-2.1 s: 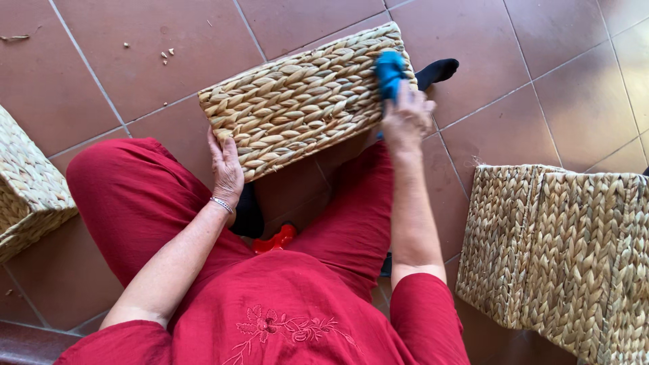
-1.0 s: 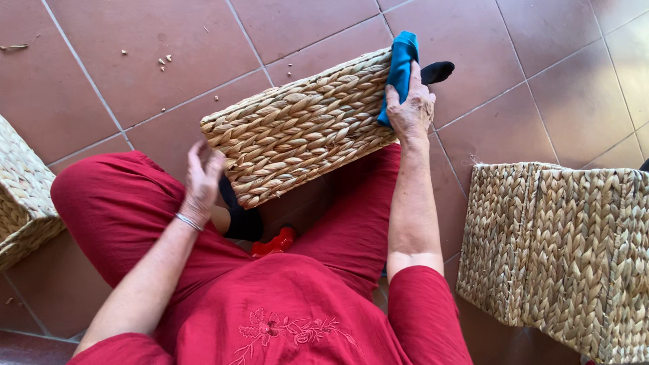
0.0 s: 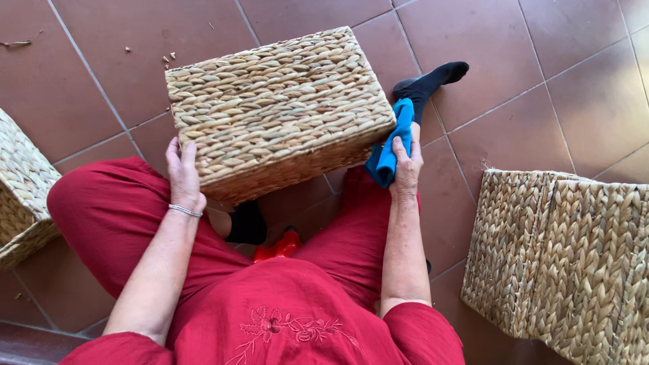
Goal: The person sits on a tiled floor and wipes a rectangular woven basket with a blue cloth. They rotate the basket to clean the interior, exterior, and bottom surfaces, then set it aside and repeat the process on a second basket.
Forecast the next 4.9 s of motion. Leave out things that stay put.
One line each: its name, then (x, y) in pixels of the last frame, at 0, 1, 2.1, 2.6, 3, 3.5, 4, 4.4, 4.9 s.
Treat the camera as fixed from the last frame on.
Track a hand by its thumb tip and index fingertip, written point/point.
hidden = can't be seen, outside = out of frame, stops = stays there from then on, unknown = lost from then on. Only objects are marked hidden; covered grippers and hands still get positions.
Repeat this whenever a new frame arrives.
rectangular woven basket: (279, 114) (285, 127) (288, 127) (290, 124) (288, 122) stops
blue cloth: (392, 142) (373, 100) (311, 93) (344, 132) (310, 142) (357, 131) (244, 164) (357, 130) (398, 141)
left hand: (189, 147)/(181, 135) (215, 170)/(210, 159) (210, 174)/(209, 159) (215, 165)/(211, 153) (206, 164)/(203, 154) (211, 162)/(207, 152) (209, 161)/(203, 153) (213, 162)/(205, 152) (217, 165)/(205, 152)
right hand: (397, 135)/(405, 124) (365, 117)/(377, 95) (300, 118)/(309, 95) (352, 160)/(352, 138) (310, 173)/(314, 148) (357, 157)/(364, 135) (264, 195)/(259, 168) (359, 155)/(365, 132) (389, 140)/(409, 125)

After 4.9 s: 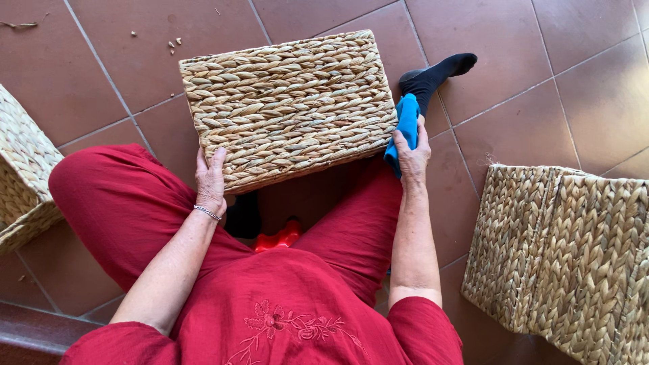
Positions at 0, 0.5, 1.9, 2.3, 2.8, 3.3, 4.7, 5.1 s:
rectangular woven basket: (290, 109) (292, 90) (375, 92) (393, 93) (377, 75) (371, 66) (377, 82) (394, 73)
blue cloth: (404, 132) (424, 118) (502, 80) (323, 76) (484, 51) (401, 31) (503, 59) (329, 63)
left hand: (222, 151)/(210, 139) (273, 177)/(231, 123) (310, 88)/(281, 45) (310, 99)/(293, 62) (318, 77)/(296, 41) (314, 62)/(294, 29) (313, 7)/(326, 20) (304, 0)/(324, 15)
right hand: (395, 130)/(416, 115) (418, 115)/(436, 102) (464, 110)/(513, 84) (337, 126)/(343, 96) (445, 78)/(485, 59) (409, 81)/(420, 46) (470, 80)/(512, 63) (338, 118)/(342, 81)

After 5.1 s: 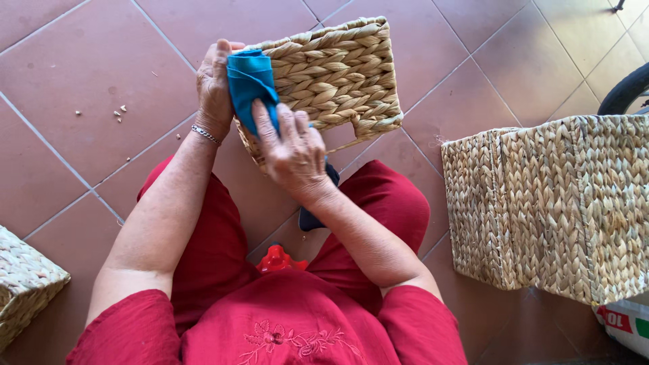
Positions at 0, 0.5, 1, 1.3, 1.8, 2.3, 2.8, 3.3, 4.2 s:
rectangular woven basket: (316, 83) (298, 82) (300, 77) (299, 77) (295, 80) (254, 78) (182, 76) (165, 76) (155, 96)
blue cloth: (253, 87) (379, 53) (342, 65) (347, 65) (379, 59) (364, 78) (229, 103) (300, 100) (291, 81)
left hand: (219, 43)/(242, 51) (212, 31)/(236, 45) (207, 26)/(226, 40) (200, 22)/(221, 29) (204, 24)/(224, 38) (142, 31)/(156, 26) (118, 40)/(83, 6) (113, 84)/(27, 28) (60, 110)/outside
right hand: (276, 132)/(268, 100) (356, 86)/(382, 58) (345, 104)/(354, 76) (335, 108)/(354, 78) (371, 93)/(386, 68) (370, 75)/(364, 62) (246, 129)/(241, 96) (296, 107)/(302, 95) (285, 80)/(293, 65)

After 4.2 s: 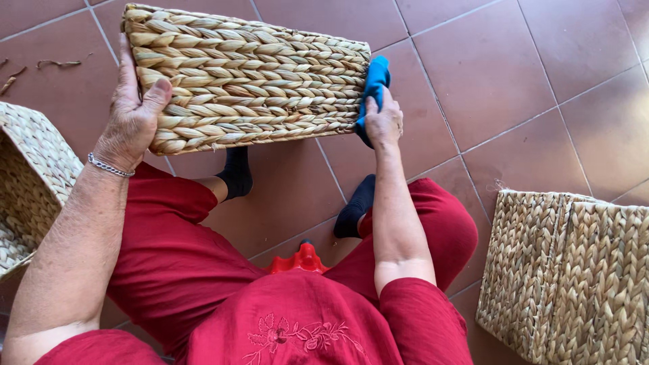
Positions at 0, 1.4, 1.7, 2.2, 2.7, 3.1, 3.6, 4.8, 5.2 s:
rectangular woven basket: (246, 81) (259, 102) (267, 101) (266, 99) (274, 97) (267, 98) (263, 101) (333, 98) (322, 96)
blue cloth: (373, 93) (365, 76) (334, 80) (331, 89) (255, 101) (330, 96) (389, 126) (320, 110) (398, 109)
left hand: (165, 79)/(122, 34) (186, 99)/(153, 68) (175, 96)/(147, 67) (177, 97)/(148, 67) (176, 92)/(148, 65) (189, 95)/(151, 66) (197, 106)/(168, 84) (291, 36)/(289, 21) (291, 27)/(298, 19)
right hand: (368, 92)/(380, 79) (354, 89)/(371, 69) (317, 101)/(339, 78) (332, 117)/(342, 92) (258, 141)/(265, 111) (329, 123)/(338, 96) (391, 106)/(385, 104) (322, 148)/(336, 102) (390, 129)/(407, 98)

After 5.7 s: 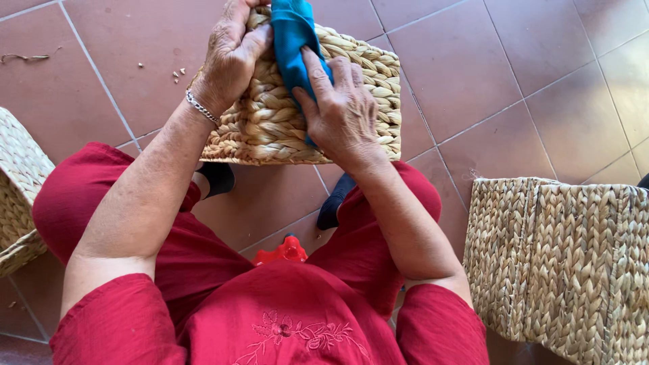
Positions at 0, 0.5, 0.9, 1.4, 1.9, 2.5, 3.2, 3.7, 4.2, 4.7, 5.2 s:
rectangular woven basket: (299, 91) (292, 91) (288, 101) (287, 91) (290, 90) (304, 86) (293, 93) (279, 100) (262, 58) (251, 55) (206, 56)
blue cloth: (297, 51) (371, 89) (276, 69) (371, 95) (339, 76) (267, 82) (411, 125) (387, 83) (351, 44) (341, 48) (280, 30)
left hand: (266, 29)/(269, 1) (254, 25)/outside (242, 30)/(252, 16) (252, 18)/(259, 4) (254, 24)/(259, 3) (258, 12)/outside (269, 31)/(269, 15) (253, 31)/(239, 23) (287, 108)/(271, 56) (286, 123)/(278, 56) (201, 65)/(144, 1)
right hand: (300, 94)/(312, 52) (356, 114)/(376, 87) (285, 115)/(289, 70) (357, 116)/(375, 91) (338, 114)/(350, 80) (277, 130)/(286, 88) (407, 114)/(413, 111) (381, 113)/(397, 76) (346, 62)/(367, 33) (337, 47)/(353, 18) (277, 40)/(292, 4)

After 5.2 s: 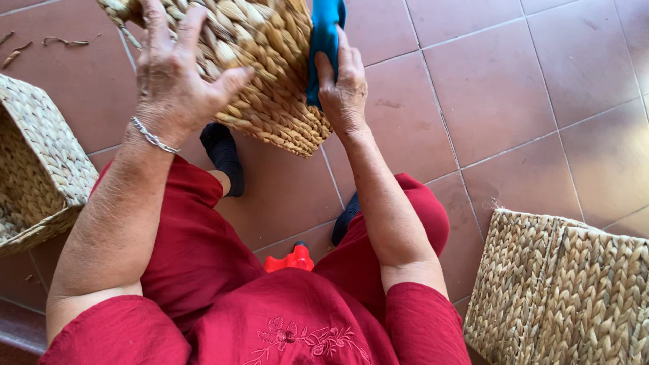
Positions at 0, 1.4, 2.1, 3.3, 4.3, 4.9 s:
rectangular woven basket: (248, 66) (253, 49) (248, 47) (255, 46) (248, 49) (246, 48)
blue cloth: (324, 46) (379, 58) (368, 63) (245, 45) (282, 37) (235, 42)
left hand: (243, 76)/(198, 10) (215, 41)/(181, 14) (221, 28)/(181, 3) (226, 18)/outside (215, 20)/(176, 2) (205, 6)/outside
right hand: (320, 55)/(340, 22) (366, 64)/(388, 48) (353, 66)/(370, 50) (251, 74)/(259, 38) (287, 69)/(298, 37) (248, 76)/(259, 43)

